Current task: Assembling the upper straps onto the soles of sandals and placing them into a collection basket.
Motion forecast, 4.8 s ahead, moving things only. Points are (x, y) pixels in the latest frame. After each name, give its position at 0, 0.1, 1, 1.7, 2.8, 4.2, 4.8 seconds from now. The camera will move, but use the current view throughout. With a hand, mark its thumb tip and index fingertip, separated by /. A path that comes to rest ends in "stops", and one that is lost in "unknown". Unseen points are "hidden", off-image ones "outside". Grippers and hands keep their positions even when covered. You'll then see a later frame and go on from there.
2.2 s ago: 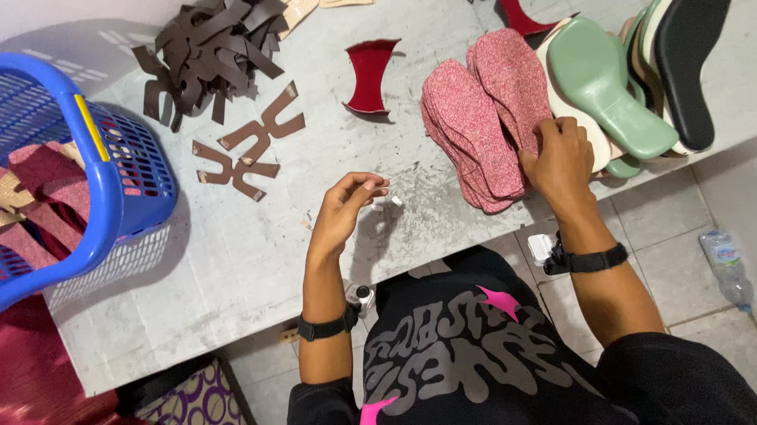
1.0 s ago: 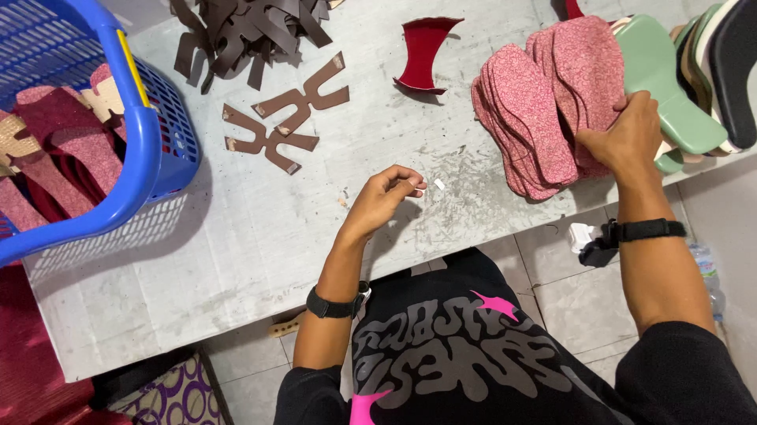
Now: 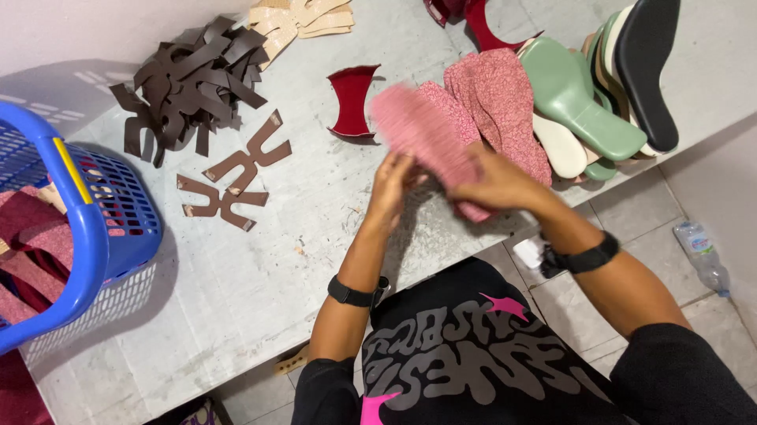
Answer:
pink patterned insole: (431, 144) (406, 160) (312, 208) (330, 185) (401, 223) (346, 272) (353, 279)
maroon glittery sandal strap: (352, 103) (352, 103) (365, 91) (303, 125) (414, 193) (339, 222) (343, 230)
left hand: (409, 154)/(416, 152) (388, 149)/(399, 149) (292, 196)/(297, 185) (313, 171)/(289, 157) (382, 193)/(376, 166) (335, 281)/(324, 251) (342, 274)/(332, 257)
right hand: (454, 197)/(467, 150) (428, 207)/(437, 164) (377, 54)/(376, 27) (336, 100)/(341, 95) (436, 190)/(434, 173) (366, 200)/(352, 196) (374, 207)/(359, 207)

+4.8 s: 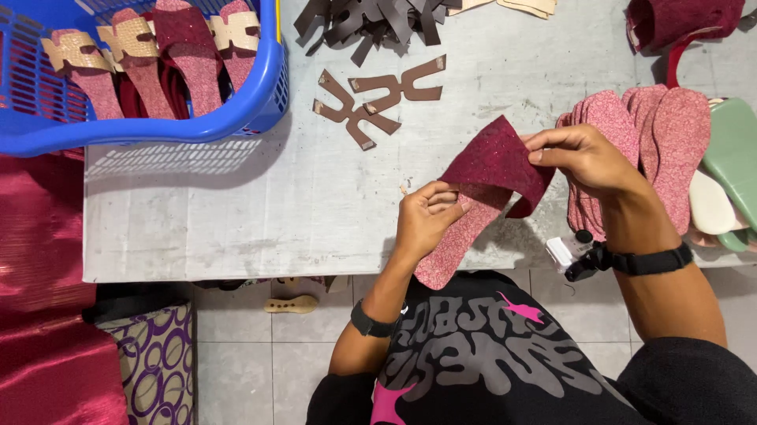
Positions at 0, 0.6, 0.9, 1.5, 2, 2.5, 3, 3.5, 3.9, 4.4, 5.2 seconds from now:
pink patterned insole: (471, 218) (495, 208) (503, 203) (518, 215) (527, 235) (523, 237) (520, 233) (515, 230) (518, 231) (510, 229) (474, 223)
maroon glittery sandal strap: (499, 164) (517, 168) (526, 172) (535, 181) (535, 195) (532, 199) (532, 196) (533, 193) (534, 194) (523, 192) (481, 188)
left hand: (467, 207)/(459, 191) (480, 223)/(472, 206) (485, 214)/(474, 200) (503, 222)/(494, 169) (516, 222)/(502, 164) (505, 219)/(506, 165) (504, 214)/(503, 171) (504, 204)/(511, 168) (512, 195)/(504, 176) (499, 167)/(496, 170) (473, 145)/(459, 165)
right hand: (537, 157)/(522, 152) (547, 162)/(537, 155) (556, 167)/(545, 161) (556, 169)/(544, 164) (551, 181)/(537, 178) (548, 184)/(535, 183) (545, 180)/(531, 178) (548, 178)/(534, 172) (542, 178)/(529, 170) (537, 176)/(523, 170) (491, 168)/(480, 165)

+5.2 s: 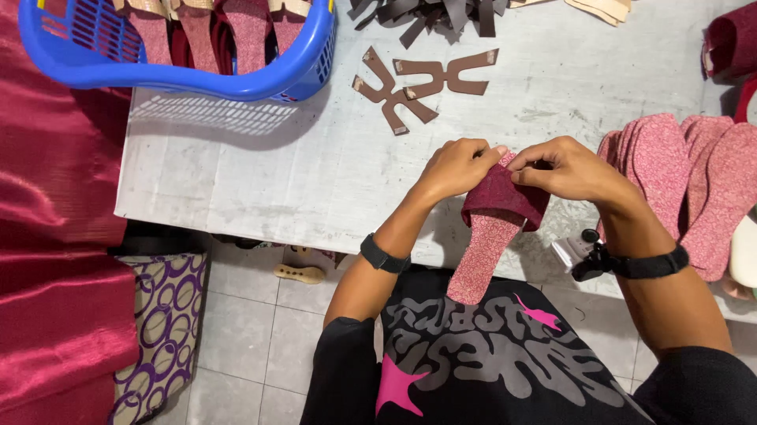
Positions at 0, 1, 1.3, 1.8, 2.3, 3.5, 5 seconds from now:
pink patterned insole: (490, 229) (439, 199) (436, 198) (448, 206) (439, 201) (437, 196) (438, 206)
maroon glittery sandal strap: (504, 195) (454, 169) (448, 164) (463, 167) (461, 171) (448, 170) (445, 180)
left hand: (503, 150)/(486, 168) (425, 164)/(441, 158) (435, 193)/(441, 165) (446, 195)/(445, 165) (433, 142)/(441, 137) (440, 131)/(427, 143) (439, 142)/(435, 143)
right hand: (518, 176)/(508, 171) (453, 151)/(457, 160) (450, 144)/(448, 153) (456, 148)/(453, 154) (456, 150)/(458, 159) (477, 170)/(473, 160) (464, 159)/(463, 161)

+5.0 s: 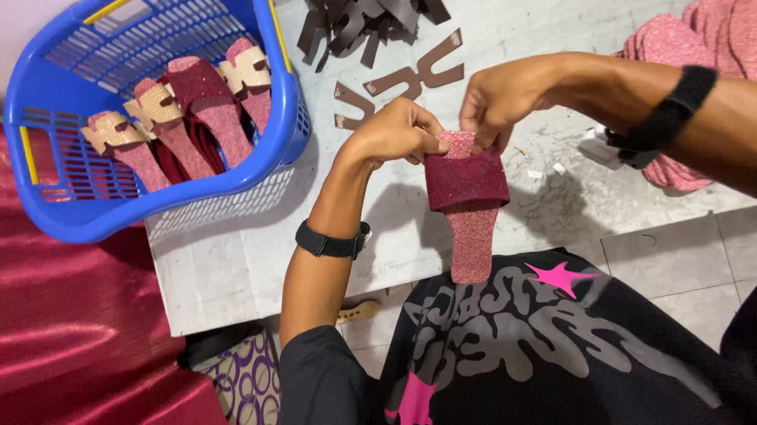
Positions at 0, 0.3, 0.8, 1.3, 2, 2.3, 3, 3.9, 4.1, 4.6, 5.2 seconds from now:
pink patterned insole: (468, 209) (467, 213) (464, 212) (447, 212) (437, 218) (451, 210) (464, 203) (467, 177) (480, 175) (531, 157) (587, 139)
maroon glittery sandal strap: (466, 181) (464, 189) (461, 188) (436, 182) (420, 184) (423, 172) (439, 166) (456, 139) (469, 136) (524, 114) (582, 95)
left hand: (446, 145)/(442, 147) (439, 157)/(443, 130) (437, 159)/(439, 141) (416, 156)/(413, 146) (391, 165)/(386, 157) (388, 160)/(382, 151) (400, 148)/(396, 140) (451, 174)/(449, 165) (463, 168)/(460, 161) (508, 149)/(507, 138) (568, 131)/(566, 122)
right hand: (477, 152)/(476, 153) (474, 158)/(471, 146) (469, 154)/(482, 154) (473, 190)/(466, 167) (464, 209)/(452, 182) (461, 182)/(447, 174) (475, 174)/(460, 179) (489, 161)/(473, 163) (500, 156)/(486, 154) (559, 138)/(571, 128) (614, 126)/(614, 118)

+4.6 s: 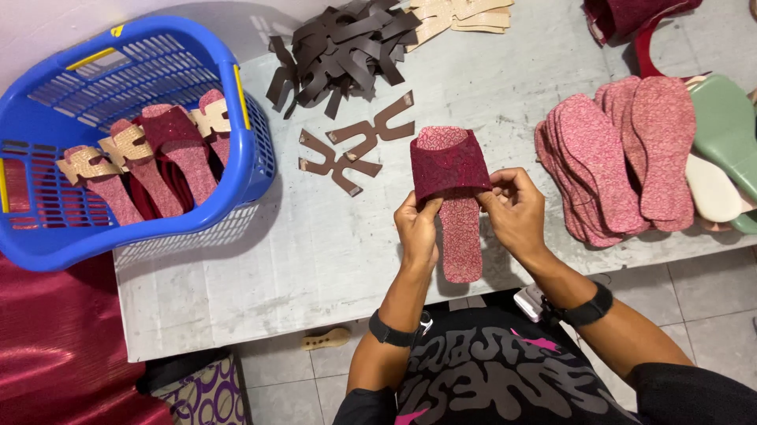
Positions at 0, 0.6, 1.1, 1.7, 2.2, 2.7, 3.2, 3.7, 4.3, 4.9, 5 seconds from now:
pink patterned insole: (457, 204) (505, 190) (527, 186) (562, 230) (574, 236) (566, 236) (563, 243) (559, 247) (563, 252) (561, 250) (557, 249)
maroon glittery sandal strap: (450, 166) (498, 152) (516, 141) (529, 210) (528, 221) (519, 220) (519, 227) (518, 231) (522, 234) (516, 231) (514, 230)
left hand: (440, 196)/(439, 186) (489, 182)/(487, 174) (516, 179)/(503, 161) (504, 205)/(499, 217) (510, 210)/(516, 197) (501, 208)/(511, 194) (502, 212)/(511, 203) (503, 213)/(511, 208) (508, 214)/(515, 213) (500, 212)/(510, 205) (499, 211)/(507, 204)
right hand: (476, 189)/(487, 181) (524, 180)/(525, 173) (543, 170)/(540, 163) (561, 205)/(551, 202) (561, 212)/(553, 212) (546, 209)/(539, 209) (536, 213)/(527, 207) (531, 213)/(520, 205) (535, 216)/(541, 218) (539, 225)/(527, 222) (540, 225)/(528, 224)

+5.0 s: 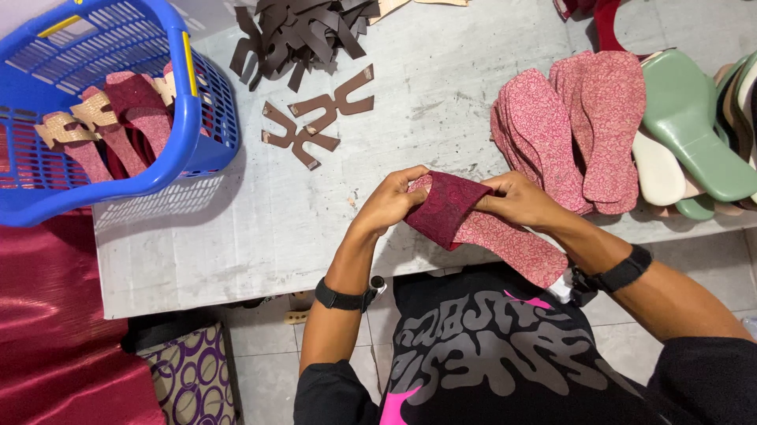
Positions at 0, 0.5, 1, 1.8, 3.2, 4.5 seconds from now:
pink patterned insole: (486, 228) (491, 226) (492, 227) (479, 208) (487, 217) (499, 239)
maroon glittery sandal strap: (446, 208) (447, 204) (448, 205) (446, 185) (452, 197) (465, 219)
left hand: (430, 188)/(440, 181) (429, 188)/(443, 179) (429, 189)/(445, 177) (428, 166)/(440, 161) (441, 177)/(447, 179) (452, 196)/(458, 198)
right hand: (471, 203)/(463, 202) (478, 203)/(485, 216) (481, 204)/(483, 209) (463, 206)/(452, 197) (466, 185)/(460, 179) (474, 202)/(480, 204)

